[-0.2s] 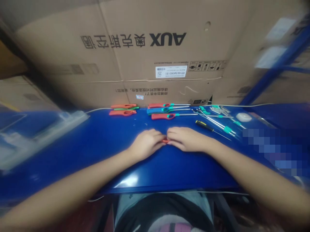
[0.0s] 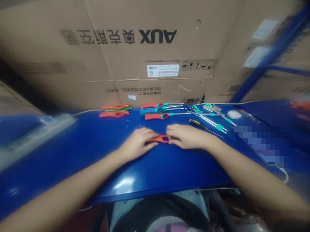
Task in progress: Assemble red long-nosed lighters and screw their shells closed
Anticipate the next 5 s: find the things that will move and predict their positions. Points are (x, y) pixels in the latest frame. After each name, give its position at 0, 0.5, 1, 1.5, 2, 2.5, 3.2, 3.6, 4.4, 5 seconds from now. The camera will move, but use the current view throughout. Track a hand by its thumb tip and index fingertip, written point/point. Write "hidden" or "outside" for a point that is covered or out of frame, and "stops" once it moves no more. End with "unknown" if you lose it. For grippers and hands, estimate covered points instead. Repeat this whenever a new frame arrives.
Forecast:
red lighter shell half: (158, 139) (162, 135) (167, 127) (169, 148) (167, 147) (163, 146) (163, 147) (162, 146) (162, 146) (157, 148)
red lighter shell half: (158, 140) (162, 137) (162, 136) (160, 136) (160, 135) (159, 136) (160, 137) (159, 136) (160, 136) (154, 137)
metal lighter nozzle with teal tip and wires: hidden hidden hidden hidden hidden hidden hidden hidden (208, 112) (193, 113)
left hand: (158, 144)/(160, 137) (156, 140)/(158, 133) (153, 141)/(155, 134) (153, 141)/(160, 136) (158, 149)/(162, 140) (150, 144)/(158, 140) (158, 151)/(160, 145) (157, 152)/(157, 145) (156, 150)/(158, 143) (151, 151)/(154, 149)
right hand: (169, 142)/(171, 142) (173, 141)/(181, 137) (178, 123)/(176, 125) (177, 140)/(180, 143) (174, 139)/(171, 136) (171, 142)/(171, 142) (171, 137)/(169, 134) (205, 117)/(207, 114) (203, 116)/(206, 116) (185, 115)/(188, 115)

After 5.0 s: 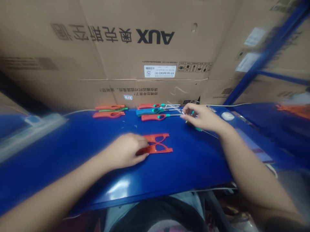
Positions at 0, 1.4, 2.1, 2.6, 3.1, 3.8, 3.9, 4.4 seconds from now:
metal lighter nozzle with teal tip and wires: (190, 114) (171, 138) (173, 138) (175, 143) (175, 145) (175, 148) stops
left hand: (148, 153)/(151, 150) (146, 138)/(151, 132) (146, 137)/(151, 132) (149, 144)/(151, 144) (149, 147)/(153, 147) stops
right hand: (183, 116)/(186, 116) (167, 135)/(170, 142) (166, 140)/(166, 141) (171, 148)/(168, 146) (173, 148)/(171, 150) (174, 150)/(172, 152) (173, 149)/(172, 152) (173, 149)/(180, 154)

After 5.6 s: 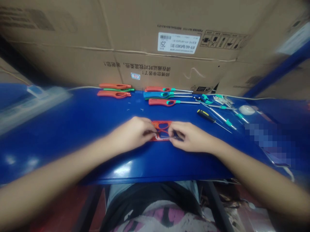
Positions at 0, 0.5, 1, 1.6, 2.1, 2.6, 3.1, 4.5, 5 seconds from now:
metal lighter nozzle with teal tip and wires: (178, 137) hidden hidden hidden hidden hidden hidden hidden (188, 136)
left hand: (153, 134)/(157, 135) (154, 135)/(157, 136) (154, 134)/(156, 137) (156, 134)/(155, 136) (156, 132)/(156, 134) (157, 133)/(158, 134) (158, 133)/(160, 134) (157, 139)/(162, 134) (157, 139)/(163, 134)
right hand: (172, 140)/(172, 139) (168, 138)/(171, 139) (168, 139)/(169, 140) (169, 138)/(169, 139) (173, 136)/(173, 138) (173, 136)/(174, 137) (174, 136)/(174, 138) (171, 133)/(175, 137) (170, 134)/(169, 137)

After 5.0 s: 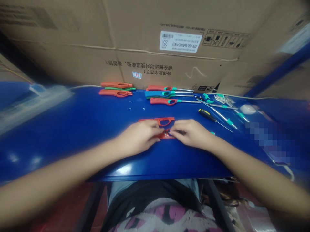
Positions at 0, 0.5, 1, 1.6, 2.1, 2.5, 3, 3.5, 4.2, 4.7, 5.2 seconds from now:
red lighter shell half: (162, 135) (160, 135) (160, 135) (162, 135) (162, 134) (162, 134) (163, 132) (163, 132) (163, 132) (163, 131) (161, 129)
metal lighter nozzle with teal tip and wires: (189, 135) hidden hidden hidden hidden hidden hidden hidden hidden hidden (183, 124)
left hand: (158, 138)/(164, 133) (156, 138)/(166, 126) (158, 139)/(165, 128) (161, 137)/(168, 137) (162, 136)/(168, 137) (161, 136)/(169, 137) (161, 136)/(170, 135) (160, 136)/(169, 135) (161, 136)/(169, 135) (161, 135)/(169, 134) (159, 134)/(168, 132)
right hand: (171, 133)/(171, 136) (174, 136)/(173, 137) (176, 139)/(174, 140) (176, 137)/(173, 138) stops

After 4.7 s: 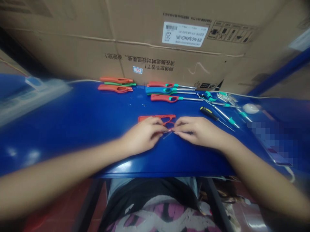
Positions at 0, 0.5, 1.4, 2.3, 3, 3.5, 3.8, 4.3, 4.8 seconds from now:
right hand: (177, 133)/(174, 135) (177, 134)/(171, 132) (177, 134)/(170, 129) (176, 134)/(171, 132) (176, 134)/(169, 130) stops

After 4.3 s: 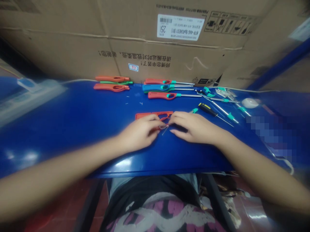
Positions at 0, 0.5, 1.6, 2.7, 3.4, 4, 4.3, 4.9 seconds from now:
metal lighter nozzle with teal tip and wires: (183, 118) (183, 117) (187, 120) (183, 127) (190, 123) (194, 123) stops
left hand: (158, 130)/(167, 128) (158, 130)/(167, 128) (158, 129)/(163, 129) (159, 129)/(164, 130) (158, 128)/(160, 126) stops
right hand: (173, 131)/(169, 127) (174, 130)/(169, 126) (175, 128)/(174, 128) (174, 127)/(172, 130) (181, 118)/(174, 118) (215, 98)/(210, 94) (213, 98)/(210, 98) (212, 97)/(209, 99)

